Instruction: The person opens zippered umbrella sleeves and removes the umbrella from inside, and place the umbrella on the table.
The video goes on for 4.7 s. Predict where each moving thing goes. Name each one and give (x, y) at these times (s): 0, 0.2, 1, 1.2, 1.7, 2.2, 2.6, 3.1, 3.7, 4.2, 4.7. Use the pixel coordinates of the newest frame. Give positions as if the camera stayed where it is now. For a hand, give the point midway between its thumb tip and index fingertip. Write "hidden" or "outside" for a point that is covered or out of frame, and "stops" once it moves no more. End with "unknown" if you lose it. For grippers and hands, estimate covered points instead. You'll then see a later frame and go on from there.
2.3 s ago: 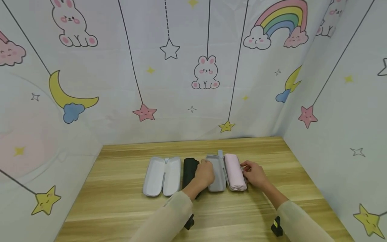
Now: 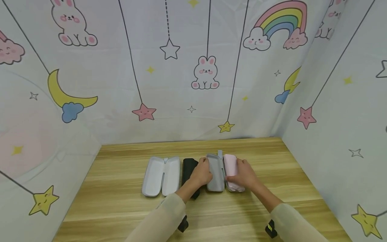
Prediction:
pink folded umbrella: (233, 173) (233, 173) (233, 173) (233, 173) (233, 169) (231, 166) (231, 164) (234, 164) (241, 163) (244, 162) (248, 163)
right hand: (227, 167) (227, 168) (227, 170) (227, 170) (227, 166) (226, 161) (226, 159) (229, 159) (235, 158) (239, 157) (242, 158)

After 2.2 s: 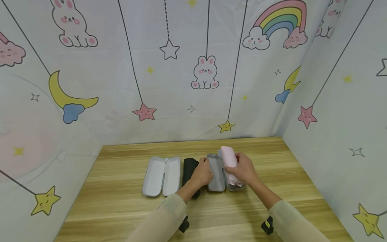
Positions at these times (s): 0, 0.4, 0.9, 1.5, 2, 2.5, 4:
pink folded umbrella: (232, 166) (231, 163) (234, 163) (241, 162) (245, 162) (248, 163) (254, 171)
right hand: (226, 161) (226, 159) (229, 158) (236, 157) (239, 157) (243, 158) (248, 167)

